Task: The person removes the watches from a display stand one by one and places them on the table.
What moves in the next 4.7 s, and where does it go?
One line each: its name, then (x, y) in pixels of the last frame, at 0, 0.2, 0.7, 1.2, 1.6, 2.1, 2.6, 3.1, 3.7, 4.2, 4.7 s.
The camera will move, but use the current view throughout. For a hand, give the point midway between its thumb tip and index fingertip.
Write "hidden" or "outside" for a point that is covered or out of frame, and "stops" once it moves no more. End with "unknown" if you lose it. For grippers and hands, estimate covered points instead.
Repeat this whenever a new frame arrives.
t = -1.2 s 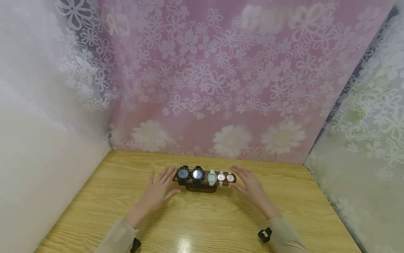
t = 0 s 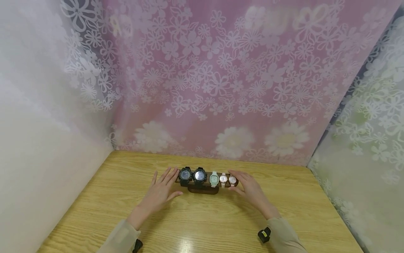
small rose-gold watch with white dial: (233, 181) (233, 181) (237, 180) (249, 180) (257, 181) (262, 186) (256, 188) stops
right hand: (233, 179) (233, 179) (237, 179) (249, 179) (257, 179) (263, 184) (257, 188) (255, 189) (255, 185) (253, 180) (243, 173)

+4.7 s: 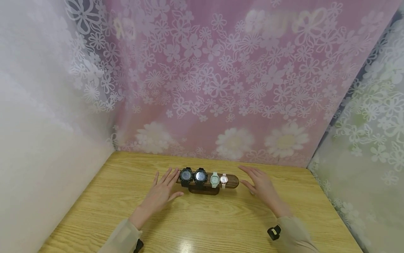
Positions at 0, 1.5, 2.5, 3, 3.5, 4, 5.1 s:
small rose-gold watch with pale pink dial: (224, 180) (224, 180) (232, 182) (238, 181) (249, 181) (263, 180) (279, 189)
right hand: (243, 173) (225, 179) (233, 180) (239, 180) (249, 179) (263, 178) (281, 188)

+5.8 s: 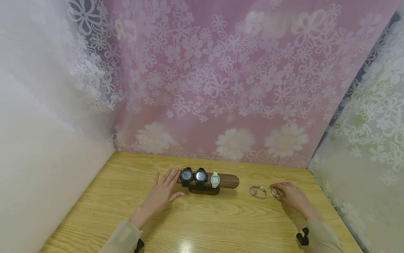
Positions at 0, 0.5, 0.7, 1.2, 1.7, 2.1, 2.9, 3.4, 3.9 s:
right hand: (277, 191) (275, 190) (276, 186) (270, 179) (253, 171) (240, 170) (216, 177) stops

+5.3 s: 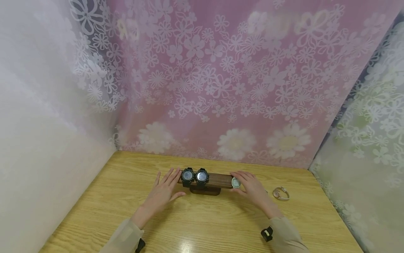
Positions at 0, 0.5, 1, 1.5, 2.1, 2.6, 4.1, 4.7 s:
mint green digital watch: (235, 183) (249, 182) (264, 180) (289, 179) (305, 185) (302, 189) (304, 196) (304, 196)
right hand: (235, 181) (247, 180) (263, 179) (287, 178) (303, 184) (301, 188) (298, 188) (280, 180)

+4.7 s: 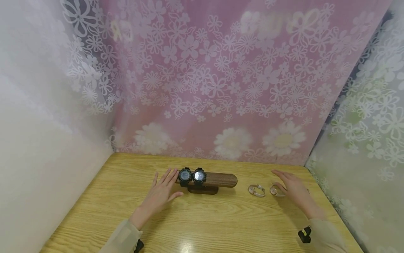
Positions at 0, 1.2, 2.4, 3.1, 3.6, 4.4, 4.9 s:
black sports watch: (185, 176) (185, 176) (185, 176) (180, 176) (172, 175) (156, 178) (151, 184)
right hand: (276, 177) (231, 181) unknown

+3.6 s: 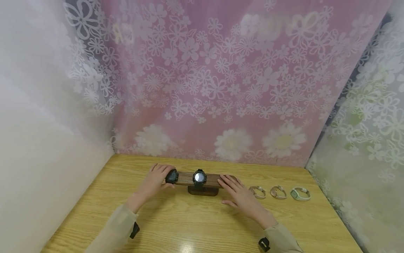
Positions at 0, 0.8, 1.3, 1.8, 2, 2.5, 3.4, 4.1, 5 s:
black sports watch: (172, 176) (156, 179) (152, 185) (153, 188) (153, 188) (149, 185) stops
black sports watch: (199, 179) (199, 179) (199, 179) (199, 179) (199, 179) (199, 179) (199, 179) (200, 178) (190, 177)
left hand: (179, 177) (163, 179) (158, 186) (161, 188) (161, 188) (165, 182) (192, 174) (207, 178) (197, 178)

